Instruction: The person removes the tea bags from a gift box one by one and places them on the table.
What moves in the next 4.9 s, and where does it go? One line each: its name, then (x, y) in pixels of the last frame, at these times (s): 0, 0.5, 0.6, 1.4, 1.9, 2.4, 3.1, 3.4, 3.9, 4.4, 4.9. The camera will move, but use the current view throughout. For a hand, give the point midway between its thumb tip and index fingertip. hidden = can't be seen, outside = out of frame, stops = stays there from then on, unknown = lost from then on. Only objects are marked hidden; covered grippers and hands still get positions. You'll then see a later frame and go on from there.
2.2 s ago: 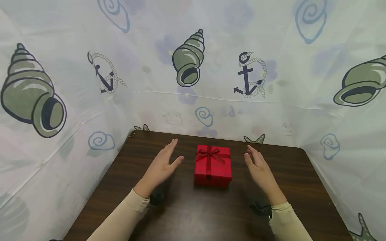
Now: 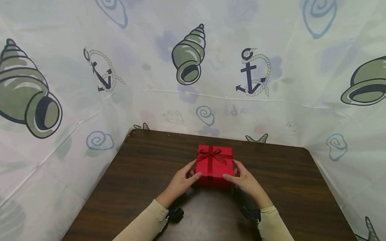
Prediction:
red gift box lid with ribbon bow: (215, 163) (215, 162) (215, 162) (214, 156) (200, 155) (180, 154) (166, 159) (165, 159) (166, 158) (166, 165) (166, 165)
left hand: (195, 166) (195, 166) (195, 165) (193, 162) (177, 163) (158, 163) (144, 165) (144, 165) (146, 165) (145, 166) (147, 169)
right hand: (223, 167) (222, 167) (222, 166) (224, 162) (212, 161) (192, 160) (176, 167) (175, 168) (175, 169) (172, 173) (173, 176)

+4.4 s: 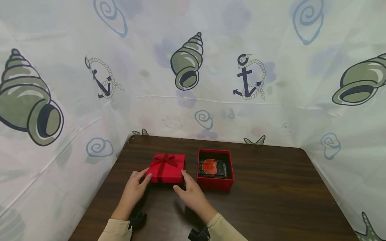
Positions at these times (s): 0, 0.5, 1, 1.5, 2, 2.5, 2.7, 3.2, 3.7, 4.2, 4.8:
left hand: (146, 170) (147, 174) (147, 174) (145, 173) (152, 165) (184, 161) (193, 160) (201, 161) stops
right hand: (173, 177) (174, 180) (174, 181) (174, 178) (182, 171) (204, 156) (211, 152) (213, 154) (211, 153) (207, 155) (205, 157)

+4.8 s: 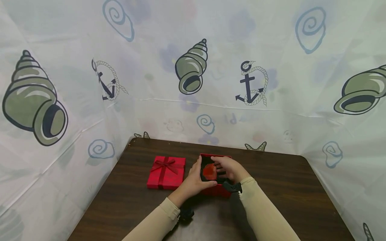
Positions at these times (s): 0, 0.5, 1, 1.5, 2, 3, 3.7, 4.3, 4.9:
red-orange and black tea bag: (209, 172) (209, 172) (214, 161) (240, 154) (252, 162) (248, 169) stops
right hand: (207, 161) (204, 166) (209, 160) (239, 148) (254, 160) (245, 171) (246, 170) (250, 169) (232, 160)

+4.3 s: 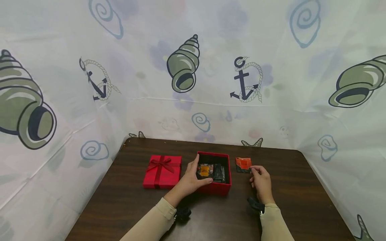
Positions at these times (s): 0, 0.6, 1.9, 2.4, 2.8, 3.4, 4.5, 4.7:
yellow-orange and black floral tea bag: (205, 171) (205, 171) (205, 171) (205, 171) (204, 172) (202, 173) (206, 164) (208, 161)
right hand: (246, 167) (228, 158) (209, 158) (206, 159) (206, 160) (200, 163) (202, 165) (206, 160)

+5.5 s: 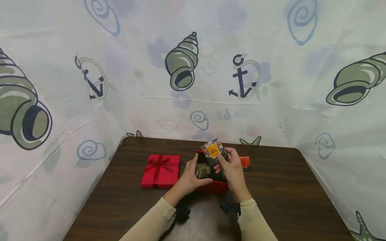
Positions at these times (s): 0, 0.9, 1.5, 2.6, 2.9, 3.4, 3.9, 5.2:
yellow-orange and black floral tea bag: (215, 153) (266, 158) (262, 165) stops
right hand: (215, 151) (266, 158) (259, 169) (259, 165) (268, 161) (254, 149) (229, 152) (207, 159)

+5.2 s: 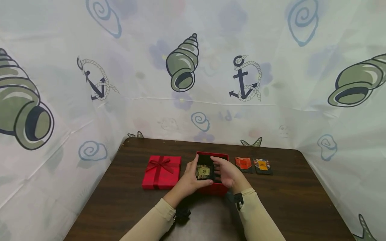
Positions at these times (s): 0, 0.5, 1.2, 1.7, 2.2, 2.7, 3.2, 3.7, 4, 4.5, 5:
pale green and black tea bag: (204, 171) (203, 171) (202, 172) (205, 168) (208, 165) (238, 151) (293, 154) (286, 167) (282, 171) (285, 172) (287, 170)
right hand: (208, 160) (202, 163) (201, 165) (203, 165) (205, 162) (238, 152) (287, 156) (283, 169) (280, 173) (281, 173) (280, 170)

